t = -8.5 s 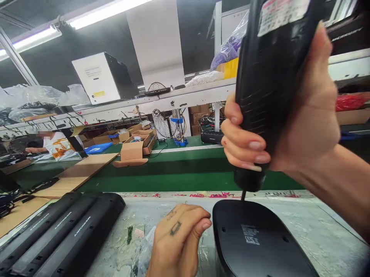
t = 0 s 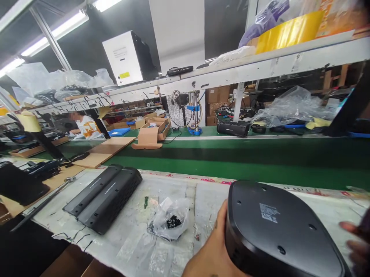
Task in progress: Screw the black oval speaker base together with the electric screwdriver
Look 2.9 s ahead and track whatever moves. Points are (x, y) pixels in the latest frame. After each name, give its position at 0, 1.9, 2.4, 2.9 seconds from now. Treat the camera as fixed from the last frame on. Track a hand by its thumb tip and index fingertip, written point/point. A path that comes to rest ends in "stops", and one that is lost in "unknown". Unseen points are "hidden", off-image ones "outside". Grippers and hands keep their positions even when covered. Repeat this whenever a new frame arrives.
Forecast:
black electric screwdriver: hidden (331, 234) (306, 236) (344, 275)

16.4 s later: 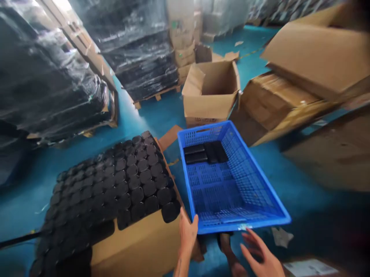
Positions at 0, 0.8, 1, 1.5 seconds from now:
black speaker housing: (196, 158) (196, 162) (200, 170) (198, 172)
left hand: (194, 215)/(182, 205) (189, 181)/(189, 184) stops
right hand: (231, 225)/(237, 214) (199, 167)/(198, 161) (203, 178)/(202, 171) (193, 154)/(191, 146)

